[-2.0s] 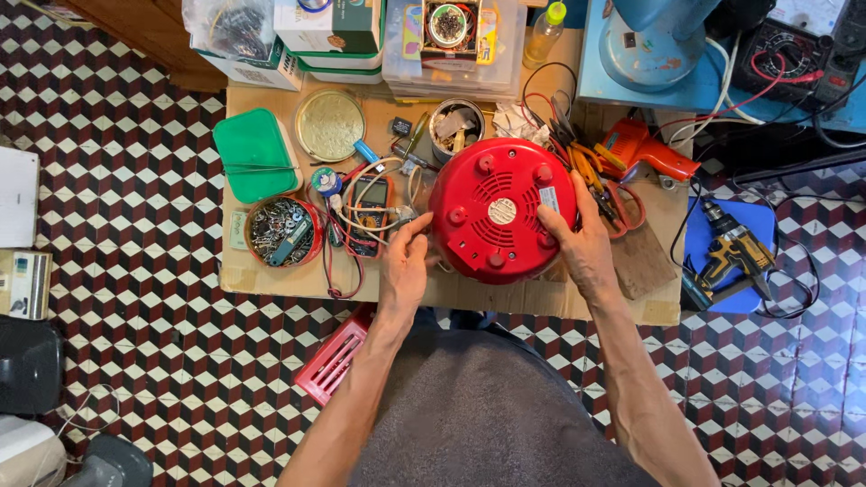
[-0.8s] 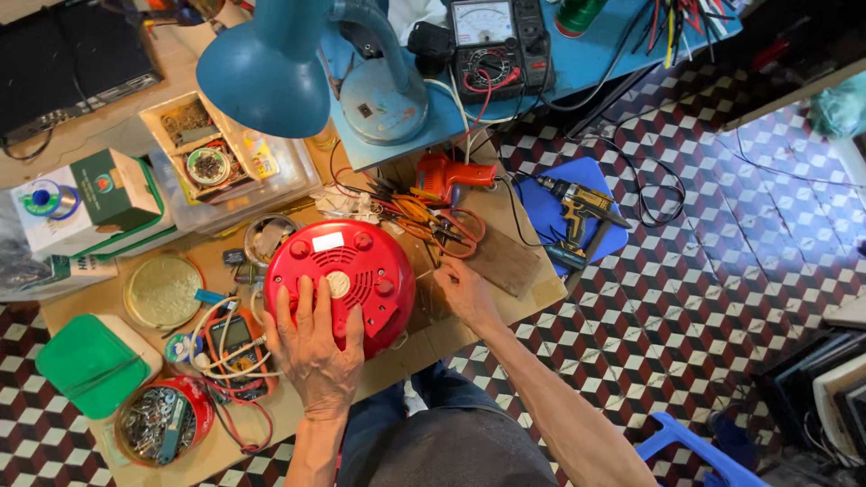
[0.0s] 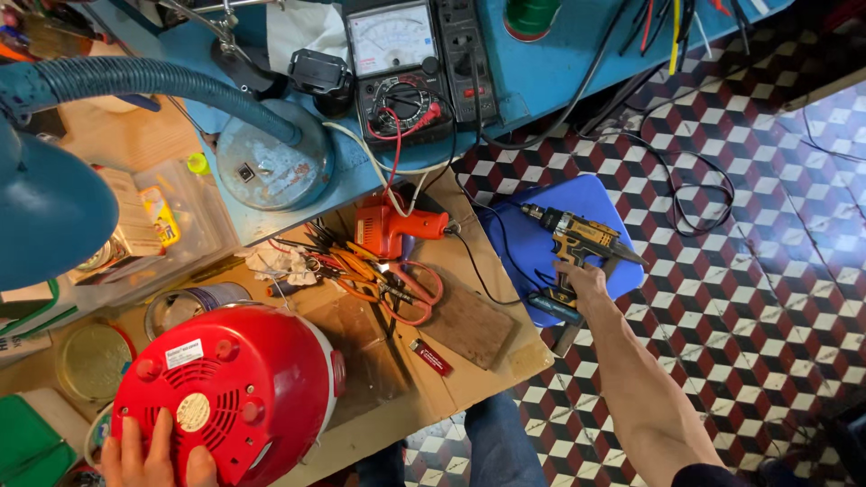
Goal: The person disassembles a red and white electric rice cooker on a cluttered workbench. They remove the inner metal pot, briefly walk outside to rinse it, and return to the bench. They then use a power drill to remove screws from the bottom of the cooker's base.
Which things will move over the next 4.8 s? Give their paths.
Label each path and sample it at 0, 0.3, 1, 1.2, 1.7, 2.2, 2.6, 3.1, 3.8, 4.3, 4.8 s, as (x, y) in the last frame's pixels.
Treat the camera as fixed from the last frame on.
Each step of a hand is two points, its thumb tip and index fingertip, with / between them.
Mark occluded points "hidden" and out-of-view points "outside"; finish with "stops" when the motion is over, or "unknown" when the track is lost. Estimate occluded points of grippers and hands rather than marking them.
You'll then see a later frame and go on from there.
red and white rice cooker: (223, 395) (233, 375) (232, 389) (231, 404) (225, 406) (233, 397) (229, 389) (218, 393) (229, 396) (226, 397) (214, 399)
yellow and black cordless drill: (575, 250) (581, 263) outside outside outside outside (216, 485) (155, 454) (132, 471) outside outside
left hand: (195, 449)/(174, 424) (215, 411)/(185, 388) (189, 432)/(100, 389) (181, 463)/(103, 389) (186, 461)/(92, 390) (197, 451)/(104, 384) (196, 440)/(103, 375) (197, 431)/(95, 378) (218, 399)/(211, 378) (216, 390)/(207, 377) (173, 360)/(174, 359)
right hand: (553, 263)/(559, 262) (558, 281)/(571, 277) outside outside outside outside outside/(282, 446) outside/(235, 441) outside/(227, 461) outside/(178, 439) outside

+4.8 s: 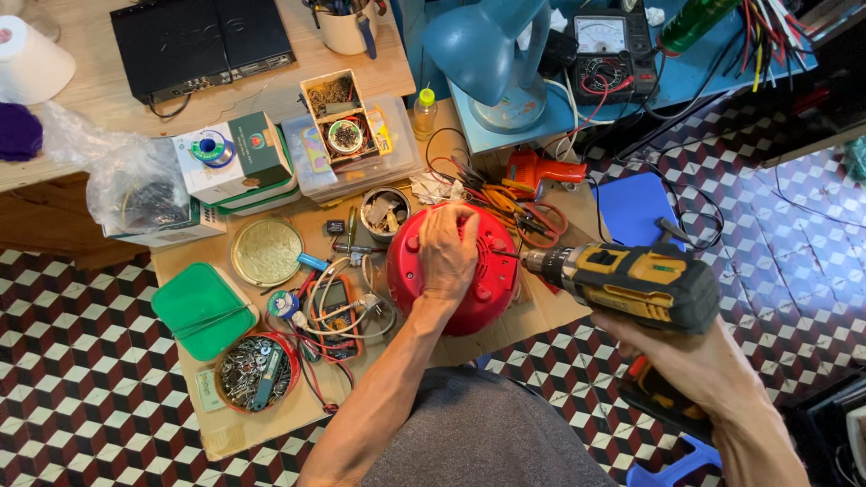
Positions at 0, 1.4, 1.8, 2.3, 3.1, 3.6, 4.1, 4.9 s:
yellow and black cordless drill: (636, 295) (490, 259) (508, 258) (513, 253) (560, 263) (545, 262) (535, 258) (440, 235)
left hand: (473, 216)/(468, 217) (378, 240)/(372, 235) (277, 240)/(279, 238) (295, 256)/(292, 246) (443, 288)/(404, 257) (440, 289)/(401, 258) (444, 290)/(406, 257) (423, 277)/(404, 262)
right hand: (601, 324)/(609, 290) (477, 263)/(472, 234) (493, 266)/(495, 236) (497, 264)/(500, 235) (532, 297)/(530, 265) (520, 293)/(525, 278) (512, 292)/(519, 273) (444, 274)/(408, 257)

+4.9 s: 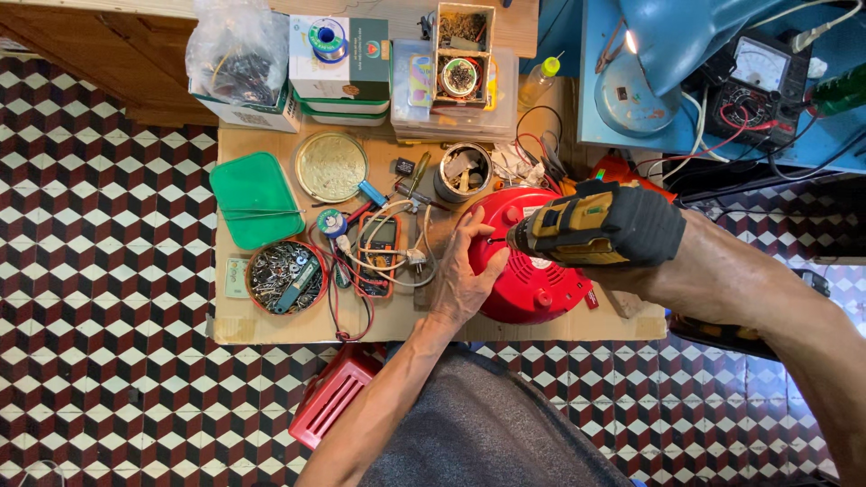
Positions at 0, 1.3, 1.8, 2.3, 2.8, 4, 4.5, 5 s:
red and white rice cooker: (528, 256) (526, 261) (514, 254) (528, 250) (522, 236) (514, 216) stops
yellow and black cordless drill: (606, 230) (607, 230) (694, 304) (628, 288) (640, 254) stops
left hand: (506, 254)/(490, 230) (494, 238)/(484, 226) (478, 230)/(464, 229) (484, 231)/(468, 232) (479, 220)/(468, 218) (305, 286)/(295, 282) (314, 290)/(298, 284) (323, 279)/(303, 273)
right hand: (576, 268)/(537, 235) (581, 287)/(583, 237) (683, 295)/(676, 281) (632, 280)/(624, 274) (537, 224)/(579, 191) (552, 205)/(572, 181) (545, 205)/(568, 182) (549, 213)/(572, 186)

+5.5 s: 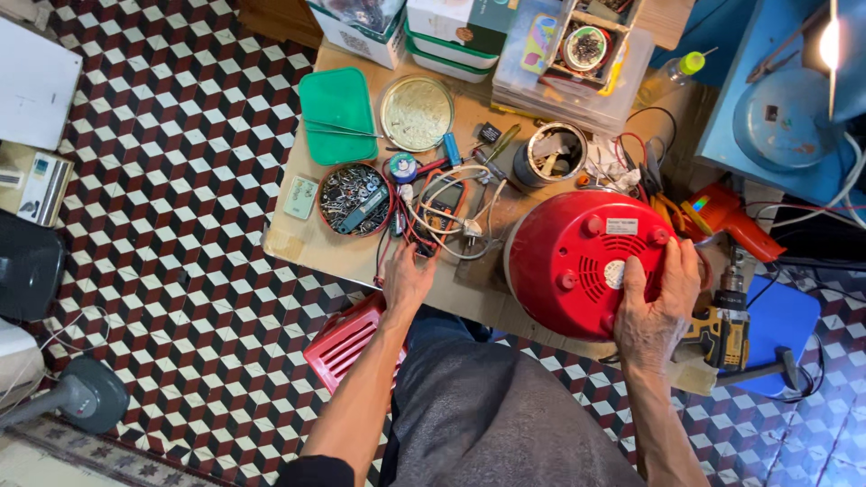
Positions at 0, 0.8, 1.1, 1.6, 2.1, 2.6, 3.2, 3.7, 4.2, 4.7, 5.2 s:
red and white rice cooker: (593, 264) (593, 266) (588, 267) (581, 268) (588, 262) (625, 272) (633, 280) (631, 286) (611, 277) (589, 279) (602, 277)
white power cord: (456, 211) (453, 205) (447, 203) (444, 174) (790, 234) (799, 298) outside outside outside stops
left hand: (435, 259)/(413, 245) (447, 244)/(459, 222) (454, 237)/(459, 219) (443, 208)/(457, 181) (640, 286)/(695, 263) (647, 304)/(693, 300) (686, 289)/(700, 253) (677, 280)/(689, 241) (647, 245)/(662, 216) (582, 261)/(573, 200) (584, 248)/(580, 200)
right hand: (631, 264)/(673, 242) (629, 266)/(674, 242) (625, 267)/(670, 244) (615, 263)/(659, 238) (619, 265)/(665, 247) (696, 346)/(702, 287) outside outside (642, 267)/(686, 247) (628, 287)/(656, 266) (678, 280)/(672, 258)

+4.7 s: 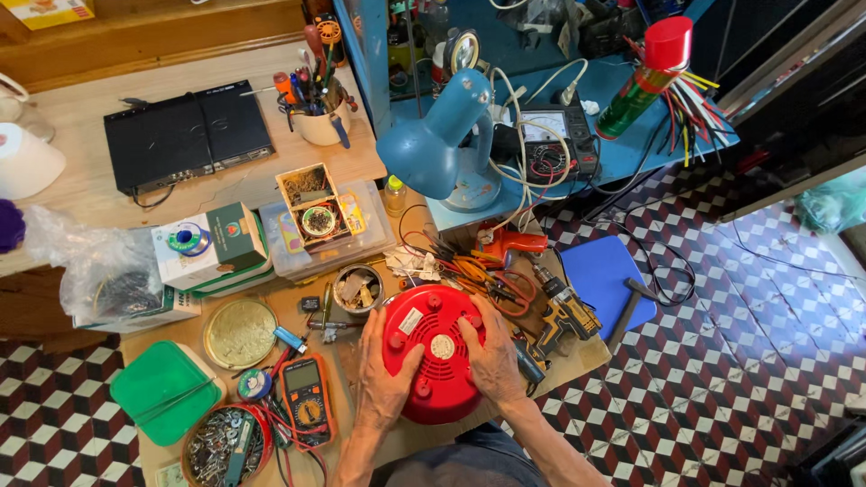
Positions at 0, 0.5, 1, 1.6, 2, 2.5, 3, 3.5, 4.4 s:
red and white rice cooker: (433, 353) (438, 345) (439, 341) (436, 338) (435, 338) (438, 346) (476, 380) (487, 376) (488, 383)
left hand: (414, 347)/(376, 311) (405, 338)/(382, 308) (379, 331)/(383, 308) (364, 327)/(370, 310) (361, 328)/(369, 315) (367, 330)/(374, 319) (459, 401)/(428, 356) (473, 413)/(429, 352) (452, 344)/(442, 321)
right hand: (465, 335)/(467, 307) (481, 307)/(475, 293) (482, 305)/(476, 290) (494, 296)/(470, 291) (492, 292)/(470, 288) (479, 299)/(470, 295) (552, 346)/(527, 343) (569, 342)/(541, 349) (551, 330)/(533, 339)

